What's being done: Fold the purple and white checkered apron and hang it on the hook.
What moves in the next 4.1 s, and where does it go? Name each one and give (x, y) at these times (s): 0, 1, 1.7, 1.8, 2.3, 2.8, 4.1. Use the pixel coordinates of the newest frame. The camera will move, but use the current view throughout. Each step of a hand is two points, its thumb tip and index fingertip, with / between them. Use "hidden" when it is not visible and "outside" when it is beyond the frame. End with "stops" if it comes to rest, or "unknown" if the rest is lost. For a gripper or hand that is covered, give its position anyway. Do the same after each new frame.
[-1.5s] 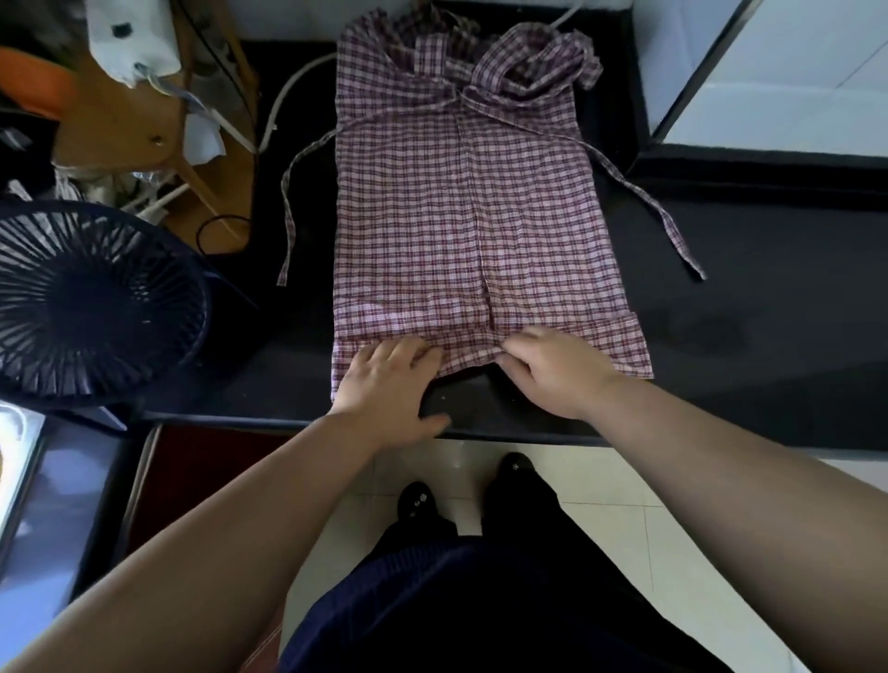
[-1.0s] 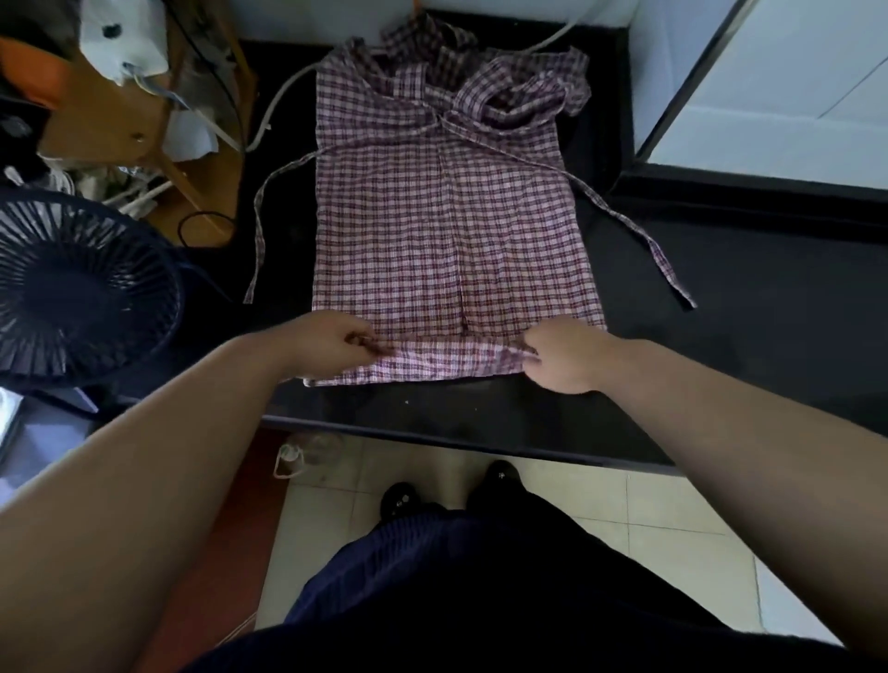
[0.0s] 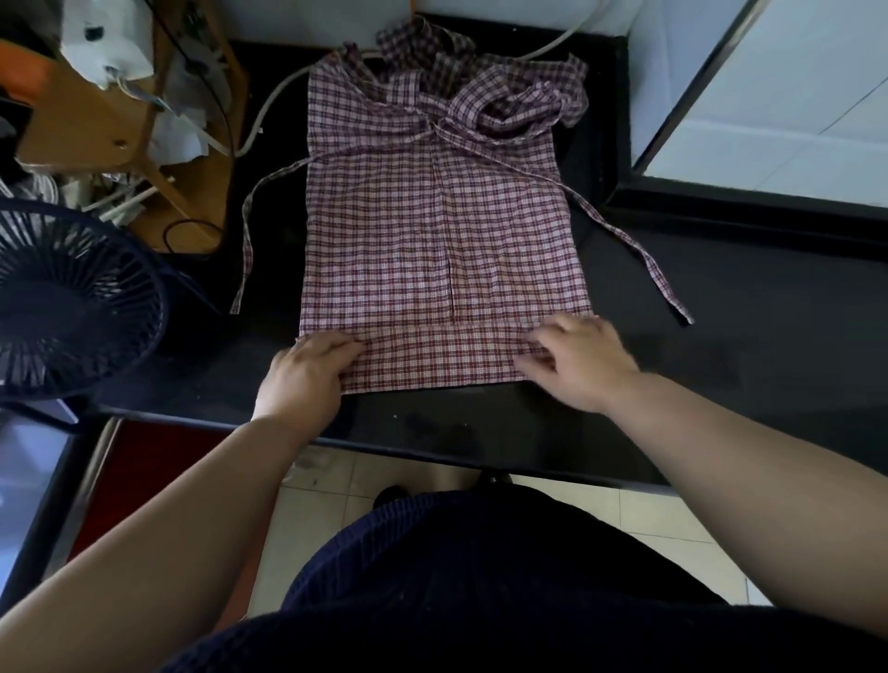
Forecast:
purple and white checkered apron: (440, 229) (434, 208) (434, 210) (433, 212) (428, 236) (426, 261) (430, 275)
left hand: (326, 379)/(359, 351) (306, 306)/(300, 319) (342, 355)/(352, 310) (328, 342)/(340, 327) (303, 333)/(290, 342) (340, 381)/(342, 335) (377, 436)/(378, 345)
right hand: (519, 352)/(528, 328) (555, 310)/(574, 326) (530, 308)/(550, 328) (526, 312)/(550, 325) (552, 337)/(565, 357) (482, 402)/(497, 357) (466, 416)/(481, 346)

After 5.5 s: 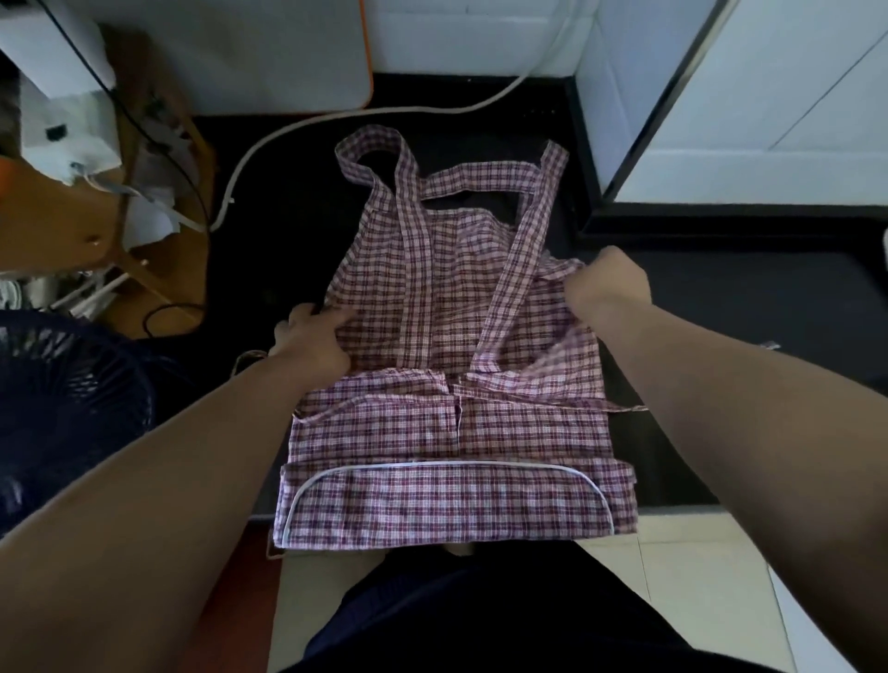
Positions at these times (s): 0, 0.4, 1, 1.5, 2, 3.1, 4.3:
purple and white checkered apron: (452, 375) (452, 378) (461, 369) (463, 377) (459, 358) (462, 347) (469, 340)
left hand: (342, 352)/(349, 307) (355, 311)/(347, 294) (376, 280)/(354, 237) (424, 203)/(410, 176) (408, 190)/(388, 162) (503, 346)/(455, 307) (470, 241)/(426, 218)
right hand: (582, 276)/(594, 266) (540, 281)/(567, 293) (570, 238)/(579, 220) (514, 208)/(541, 175) (491, 197)/(503, 135) (561, 302)/(566, 307) (575, 295)/(564, 275)

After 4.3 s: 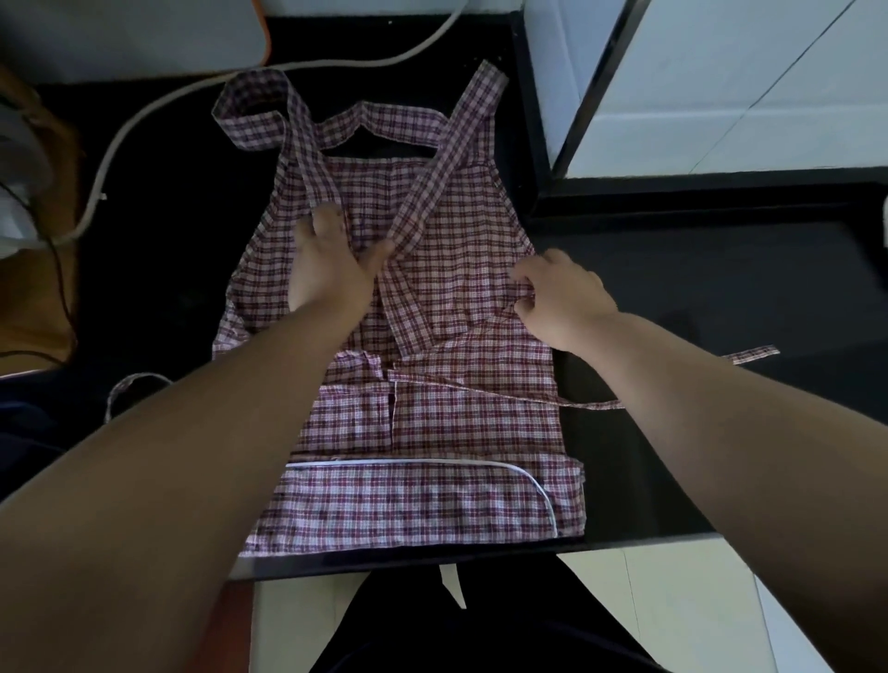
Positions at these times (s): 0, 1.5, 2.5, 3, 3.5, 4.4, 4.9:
purple and white checkered apron: (397, 354) (375, 359) (378, 360) (370, 373) (363, 337) (369, 335) (377, 360)
left hand: (387, 237)/(336, 208) (325, 445)/(342, 429) (247, 423)/(239, 405) (315, 601)/(319, 467) (278, 432)/(269, 419) (290, 472)/(295, 391) (269, 406)/(238, 366)
right hand: (519, 295)/(508, 268) (411, 422)/(430, 419) (495, 416)/(505, 431) (441, 562)/(437, 465) (434, 456)/(451, 411) (447, 424)/(461, 392) (496, 412)/(475, 346)

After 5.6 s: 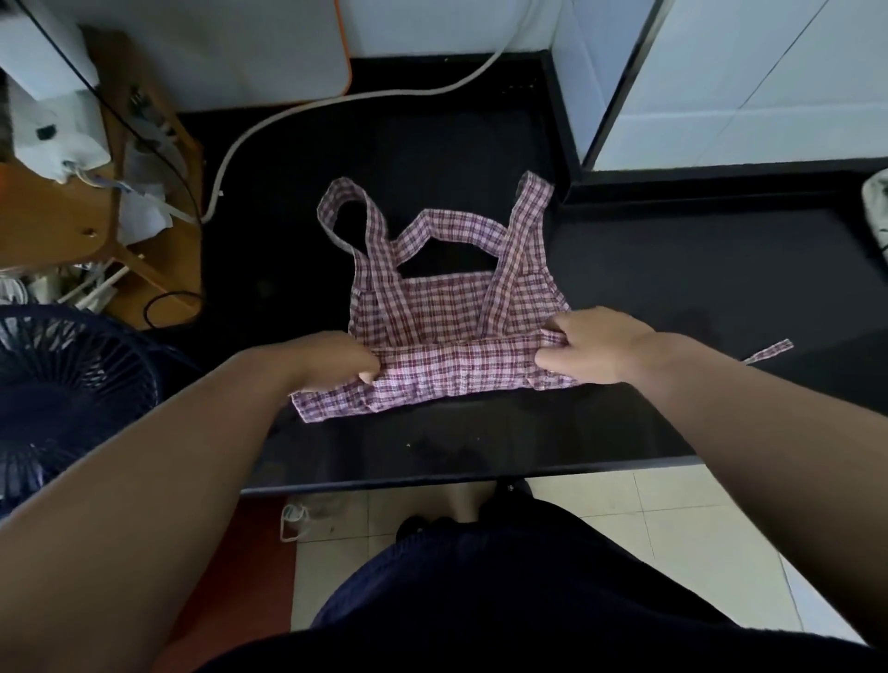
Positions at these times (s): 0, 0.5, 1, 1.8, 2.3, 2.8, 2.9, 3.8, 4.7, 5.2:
purple and white checkered apron: (452, 340) (459, 352) (469, 350) (468, 309) (470, 314) (473, 326) (467, 327) (461, 330) (501, 327) (481, 326)
left hand: (370, 376)/(357, 381) (422, 371)/(409, 325) (406, 387)/(408, 348) (423, 279)/(388, 285) (450, 343)/(439, 280) (463, 351)/(460, 300) (409, 350)/(397, 301) (392, 331)/(374, 321) (412, 353)/(438, 295) (480, 343)/(462, 302)
right hand: (536, 348)/(554, 350) (512, 396)/(525, 329) (523, 384)/(527, 347) (516, 295)/(544, 289) (504, 308)/(517, 266) (481, 342)/(491, 299) (482, 338)/(491, 300) (462, 346)/(451, 307) (543, 327)/(556, 327) (486, 357)/(492, 325)

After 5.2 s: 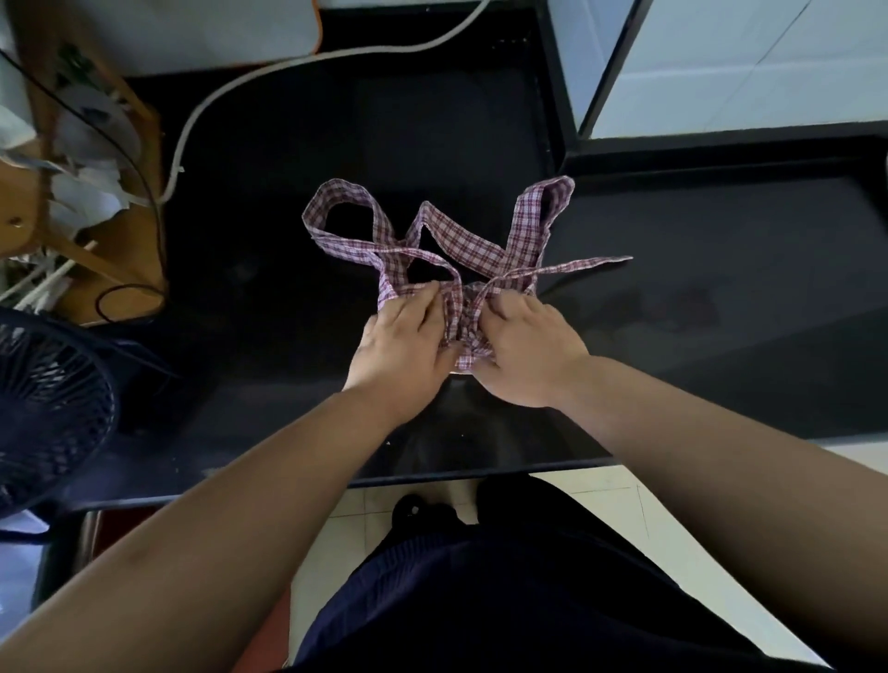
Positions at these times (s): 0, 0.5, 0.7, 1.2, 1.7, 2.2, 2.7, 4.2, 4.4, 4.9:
purple and white checkered apron: (465, 316) (455, 325) (454, 330) (449, 337) (444, 343) (450, 340) (454, 338) (464, 328) stops
left hand: (463, 336)/(444, 290) (434, 287)/(454, 292) (447, 302)/(465, 300) (436, 303)/(446, 307) (448, 317)/(457, 313) (446, 309)/(459, 302) (427, 288)/(439, 294) (386, 278)/(389, 295) (396, 290)/(390, 306) (395, 343)/(409, 322)
right hand: (469, 350)/(478, 314) (455, 296)/(445, 316) (452, 295)/(452, 320) (458, 315)/(447, 339) (431, 331)/(457, 342) (458, 315)/(463, 322) (487, 280)/(481, 289) (540, 340)/(550, 360) (530, 340)/(544, 350) (523, 368)/(505, 336)

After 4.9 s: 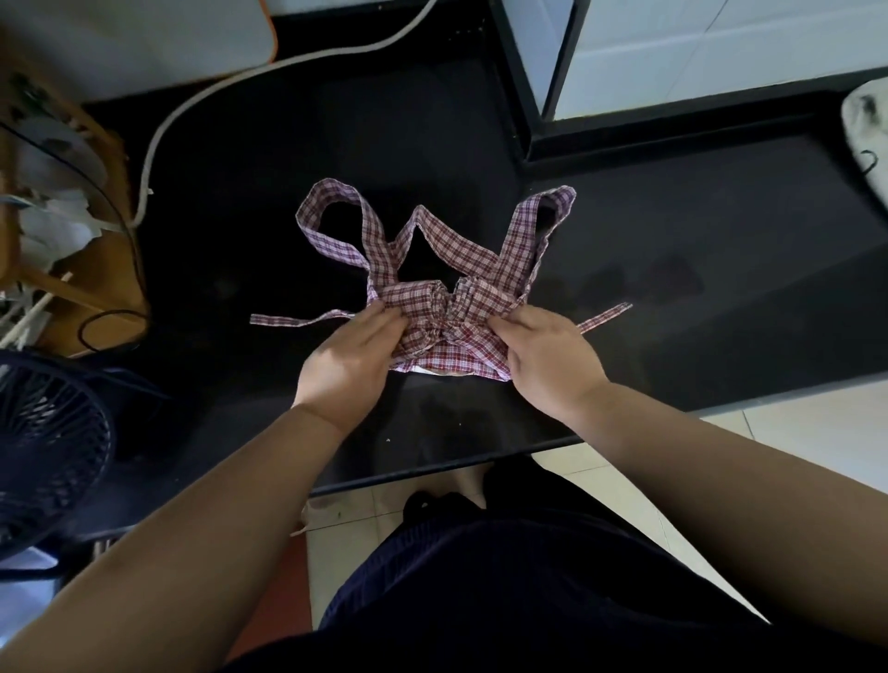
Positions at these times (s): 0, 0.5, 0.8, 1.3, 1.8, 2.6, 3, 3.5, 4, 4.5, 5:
purple and white checkered apron: (448, 322) (441, 303) (458, 323) (433, 315) (439, 318) (437, 307) (433, 300) (431, 305) stops
left hand: (382, 341)/(395, 319) (403, 338)/(383, 289) (437, 342)/(414, 307) (433, 312)/(364, 312) (432, 311)/(403, 338) (372, 325)/(405, 304) (392, 286)/(394, 279) (415, 288)/(418, 271) (426, 281)/(417, 285) (426, 285)/(425, 291) (422, 279)/(428, 285)
right hand: (511, 352)/(491, 323) (481, 335)/(484, 291) (481, 291)/(489, 318) (439, 311)/(470, 328) (461, 299)/(468, 326) (468, 287)/(455, 297) (441, 289)/(446, 298) (438, 265)/(439, 288) (425, 289)/(434, 304) (439, 296)/(416, 249) (448, 300)/(447, 304)

